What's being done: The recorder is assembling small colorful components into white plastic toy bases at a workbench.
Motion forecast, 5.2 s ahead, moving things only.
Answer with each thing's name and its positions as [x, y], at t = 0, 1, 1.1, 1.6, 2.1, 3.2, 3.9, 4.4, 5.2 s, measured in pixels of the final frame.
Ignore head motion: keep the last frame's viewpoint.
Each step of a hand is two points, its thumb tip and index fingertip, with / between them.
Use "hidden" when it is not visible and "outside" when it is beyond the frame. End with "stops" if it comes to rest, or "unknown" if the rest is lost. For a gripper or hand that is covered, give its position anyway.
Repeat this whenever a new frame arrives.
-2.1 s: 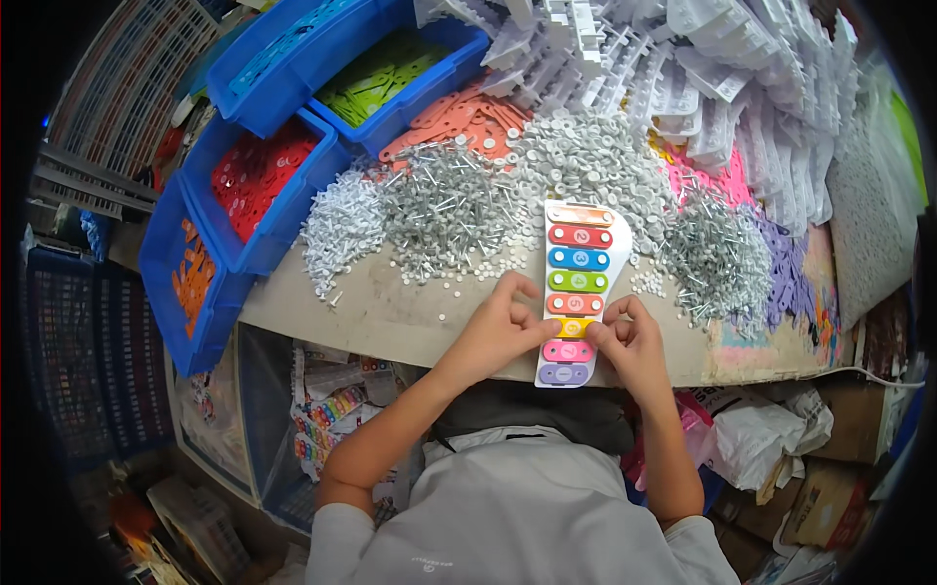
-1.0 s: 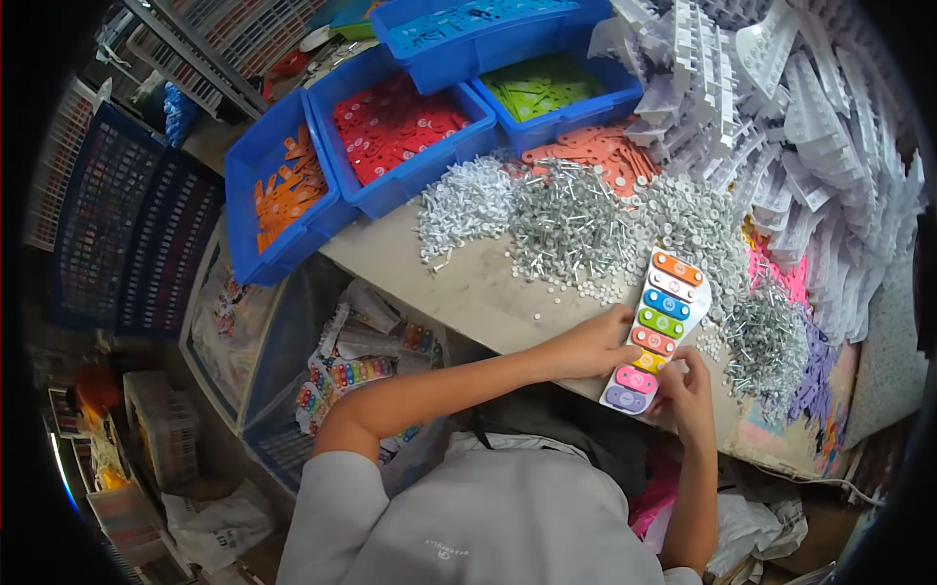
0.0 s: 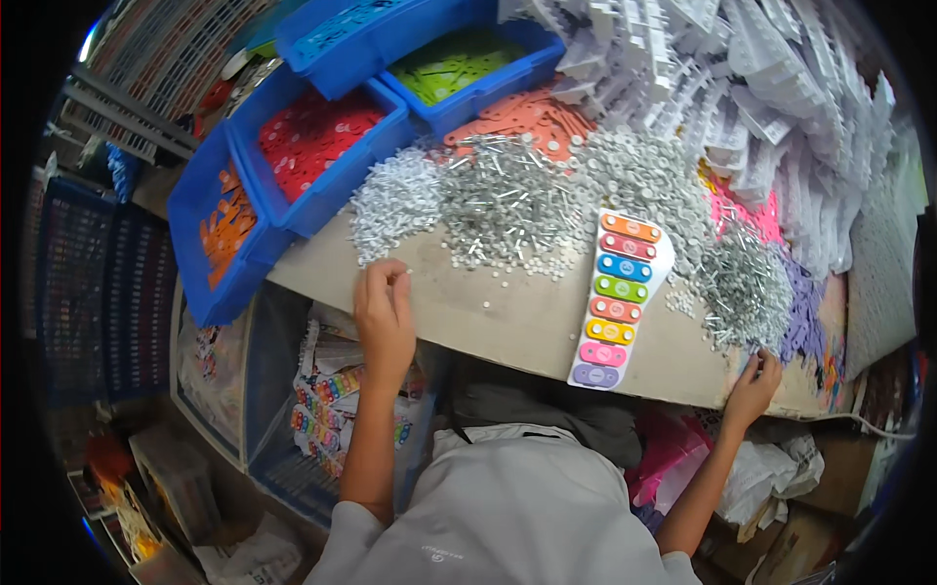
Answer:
colorful toy xylophone: [618, 298] [617, 299] [618, 299] [615, 300] [621, 297] [621, 297] [619, 298] [618, 298] [347, 385]
left hand: [406, 276]/[402, 271] [588, 354]/[573, 318] [594, 356]/[579, 321] [587, 349]/[583, 321] [434, 292]/[439, 288] [524, 365]/[519, 344] [579, 378]/[578, 377] [594, 372]/[585, 354] [409, 395]/[377, 367]
right hand: [758, 356]/[762, 355] [621, 358]/[626, 358] [617, 357]/[621, 356] [602, 352]/[603, 363] [764, 373]/[770, 365] [688, 368]/[689, 367] [609, 382]/[622, 377] [609, 374]/[608, 363] [472, 447]/[460, 433]

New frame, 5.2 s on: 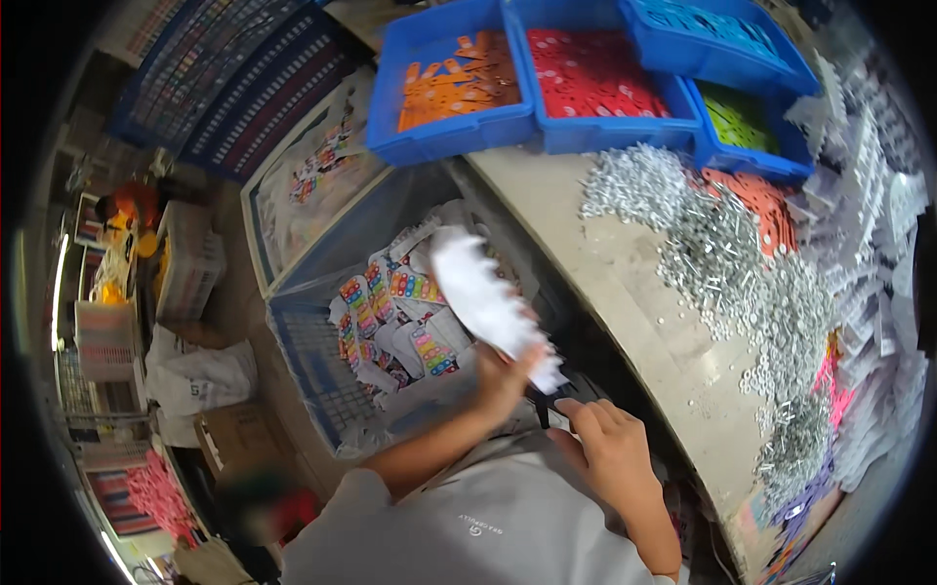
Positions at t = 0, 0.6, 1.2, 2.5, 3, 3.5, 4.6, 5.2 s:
colorful toy xylophone: [486, 303] [472, 258] [487, 260] [495, 287] hidden hidden hidden hidden
white plastic toy base: hidden hidden hidden hidden hidden [867, 324] [859, 308] [875, 298]
left hand: [539, 349]/[515, 304] [484, 277]/[469, 281] [504, 274]/[498, 269] [488, 274]/[489, 271] [543, 305]/[547, 302] [667, 355]/[676, 353] stops
right hand: [566, 430]/[572, 413] [631, 408]/[641, 400] [638, 401]/[643, 403] [659, 395]/[656, 400] [627, 395]/[632, 396] [830, 349]/[841, 337] [858, 310]/[853, 309] [886, 286]/[874, 288]

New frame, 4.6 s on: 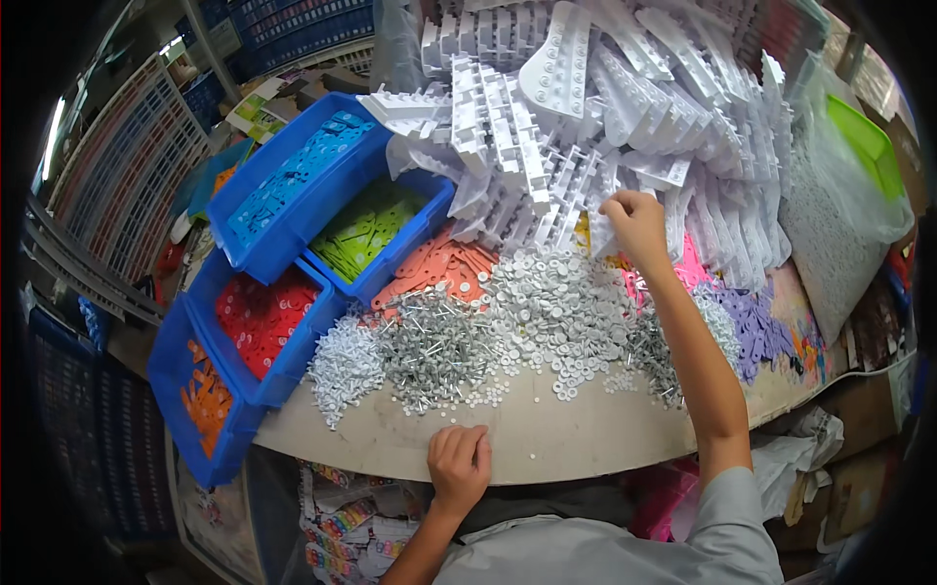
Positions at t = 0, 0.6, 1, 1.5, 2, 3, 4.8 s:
white plastic toy base: [602, 209] [608, 179] [642, 155] [568, 410] [556, 416] [538, 421] [538, 421]
left hand: [482, 437]/[482, 432] [487, 438]/[487, 432] [487, 435]/[487, 431] [516, 448]/[504, 419] [541, 436]/[533, 405] [464, 392]/[473, 383] [510, 389]/[504, 378]
right hand: [607, 206]/[605, 209] [611, 154]/[605, 169] [654, 134]/[644, 157] [609, 446]/[605, 451] [645, 386]/[641, 376] [582, 365]/[584, 359] [544, 379]/[543, 368]

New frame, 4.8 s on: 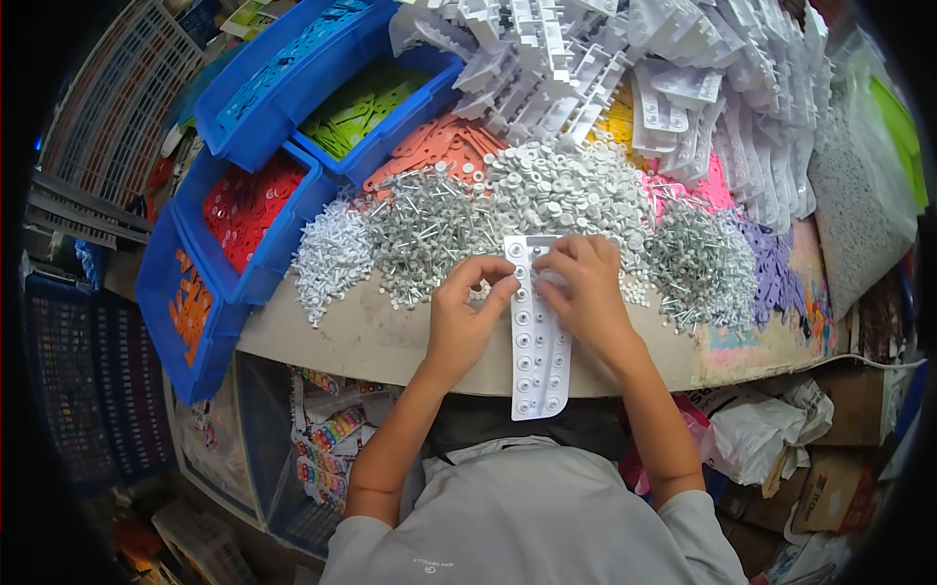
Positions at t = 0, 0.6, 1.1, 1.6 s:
left hand: [513, 285]/[508, 273] [512, 276]/[507, 265] [538, 266]/[530, 256] [541, 285]/[533, 277]
right hand: [552, 280]/[552, 267] [564, 284]/[563, 275] [644, 275]/[653, 274] [661, 279]/[667, 283]

